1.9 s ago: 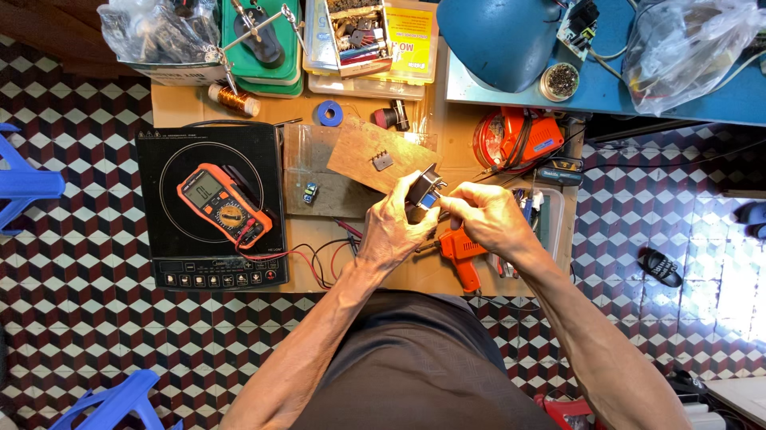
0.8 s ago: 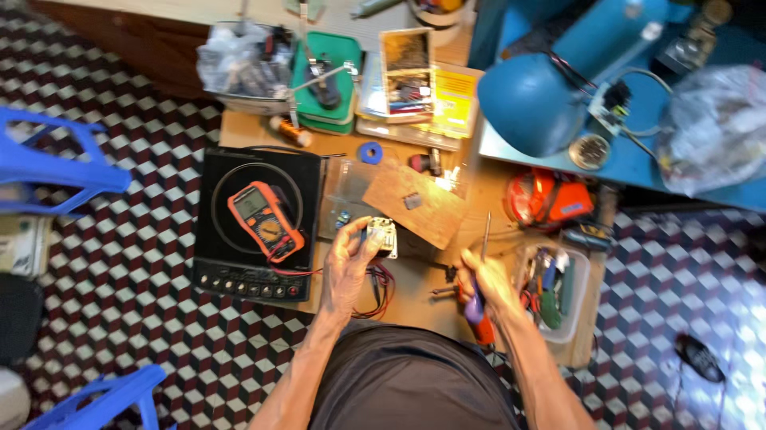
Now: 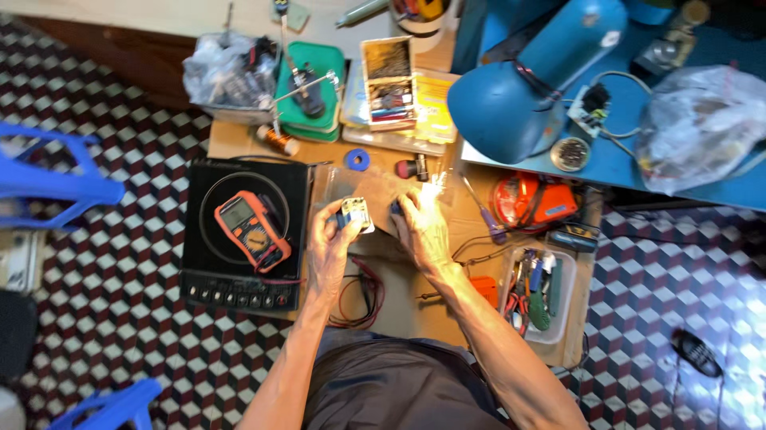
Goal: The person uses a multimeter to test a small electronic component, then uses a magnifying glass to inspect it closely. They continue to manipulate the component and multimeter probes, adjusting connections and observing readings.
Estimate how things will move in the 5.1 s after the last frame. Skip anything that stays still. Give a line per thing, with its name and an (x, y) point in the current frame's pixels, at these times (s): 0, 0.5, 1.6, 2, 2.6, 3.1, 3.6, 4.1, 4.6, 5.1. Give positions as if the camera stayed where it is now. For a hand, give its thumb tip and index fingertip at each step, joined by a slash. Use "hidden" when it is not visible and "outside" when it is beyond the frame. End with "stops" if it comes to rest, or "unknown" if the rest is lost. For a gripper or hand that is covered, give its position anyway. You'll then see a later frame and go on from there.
small black electronic component with blue part: (354, 216) (386, 202) (360, 204) stops
small gray slotted cover: (396, 208) hidden (448, 152) stops
left hand: (354, 225)/(344, 206) (391, 216)/(380, 191) (253, 247)/(254, 249) (252, 254)/(250, 254) (262, 255)/(262, 247) (265, 254)/(266, 245) (265, 260)/(267, 255) (271, 271)/(284, 273) (284, 267)/(272, 253) (279, 265)/(273, 252)
right hand: (393, 215)/(398, 195) (469, 161)/(481, 141) (281, 296)/(287, 289) (259, 259)/(266, 252) (262, 240)/(259, 232) (271, 238)/(259, 237) (257, 237)/(256, 230) (258, 239)/(260, 235) (271, 238)/(266, 236) (275, 239)/(269, 237)

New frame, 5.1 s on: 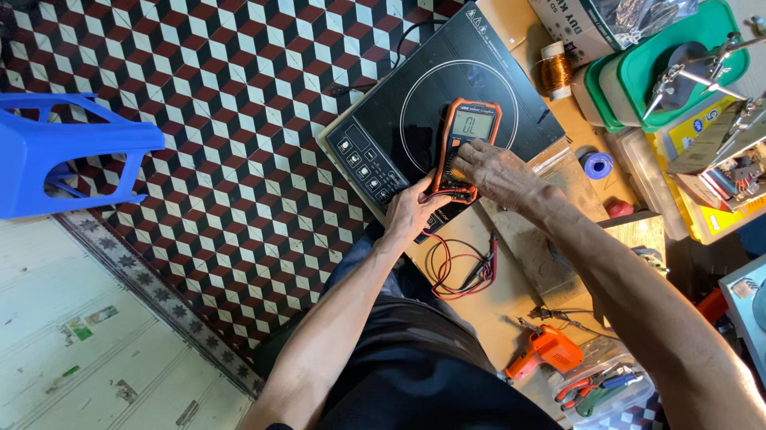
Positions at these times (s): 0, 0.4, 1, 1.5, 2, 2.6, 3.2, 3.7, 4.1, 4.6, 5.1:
small black electronic component with blue part: (650, 259) (650, 259) (650, 259) (650, 259) (650, 259) (650, 259) (650, 259) (648, 257) (657, 254) (667, 263) (669, 262)
orange digital multimeter: (466, 149) (479, 124) stops
red test probe with lead: (493, 253) (493, 253) (561, 373) outside outside (694, 371) (688, 328) (666, 308) (662, 294) (654, 282) (657, 282)
black test probe with lead: (475, 274) (475, 274) (606, 391) outside (689, 403) (594, 261) (640, 244) (653, 237) (645, 238) (656, 261) (631, 260)
left hand: (449, 198)/(442, 173) (440, 203)/(434, 213) (405, 171)/(411, 184) (392, 158)/(389, 169) (424, 176)/(410, 146) (602, 243)/(602, 237) (638, 249)/(633, 235) (648, 247)/(633, 238) (645, 246)/(638, 233) (635, 257)/(617, 245) (633, 263)/(647, 238)
right hand: (470, 172)/(466, 165) (497, 198)/(500, 211) (578, 365)/(563, 339) outside outside (664, 363)/(655, 331) (684, 309)/(678, 286) (670, 284)/(663, 260) (658, 274)/(650, 254) (641, 269)/(636, 249) (640, 269)/(644, 252)

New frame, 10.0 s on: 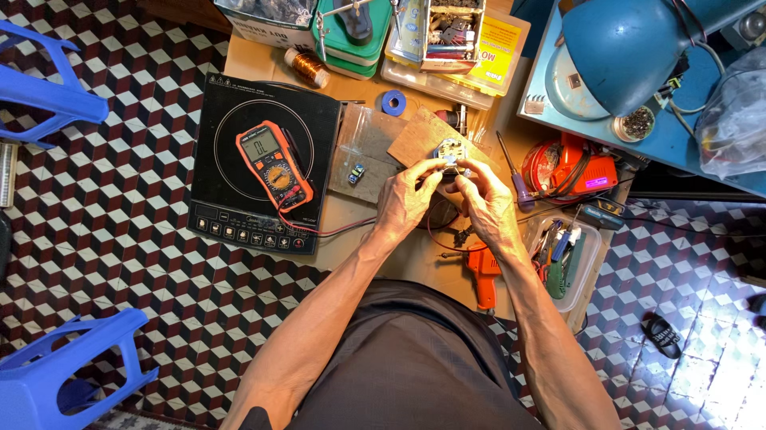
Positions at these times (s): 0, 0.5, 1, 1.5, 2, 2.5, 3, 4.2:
red test probe with lead: (467, 174) (465, 176) (466, 176) (464, 174) (463, 173) (464, 174) (475, 188) (477, 179)
right hand: (460, 179)/(459, 163) (458, 180)/(458, 161) (460, 178)/(460, 163) (461, 178)/(460, 163) (452, 177)/(457, 164) (454, 177)/(457, 164) (472, 183)/(478, 170) (470, 180)/(471, 164)

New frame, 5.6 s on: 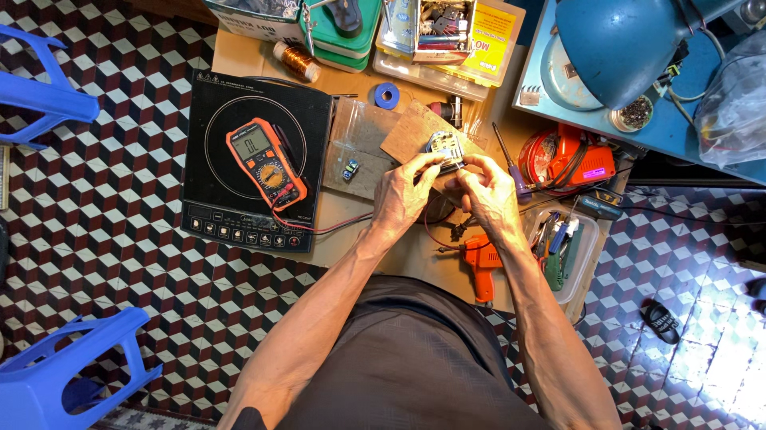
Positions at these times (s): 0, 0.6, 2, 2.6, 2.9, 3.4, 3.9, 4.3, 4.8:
red test probe with lead: (468, 172) (467, 169) (467, 166) (468, 166) (468, 168) (469, 169) (470, 168) (470, 168) (477, 155)
right hand: (461, 172)/(462, 159) (459, 170)/(463, 160) (458, 167)/(460, 161) (460, 167)/(460, 160) (460, 170)/(460, 158) (462, 170)/(460, 158) (461, 170)/(460, 159) (461, 169)/(458, 161) (480, 150)/(473, 154)

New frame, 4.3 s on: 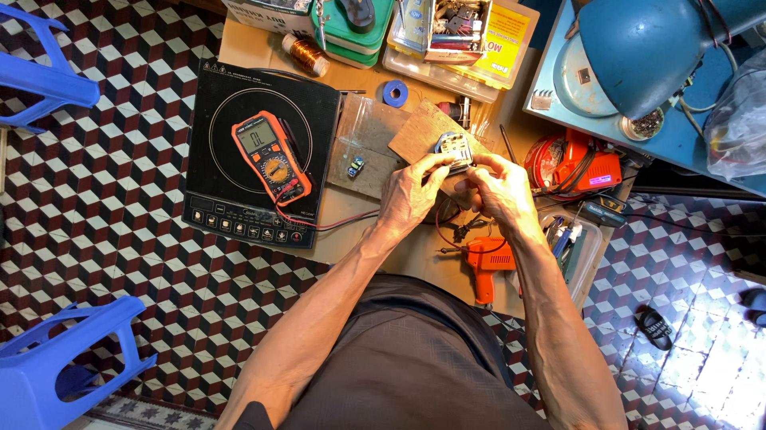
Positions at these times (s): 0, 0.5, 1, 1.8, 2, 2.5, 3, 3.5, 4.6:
red test probe with lead: (479, 168) (487, 156) stops
right hand: (471, 170)/(467, 161) (491, 151)/(482, 154) (484, 150)/(486, 152) (479, 152)/(483, 146) (480, 154)/(480, 151) (475, 150)/(477, 147) (476, 152)/(477, 148) (475, 153)/(475, 150) (477, 155)/(481, 156)

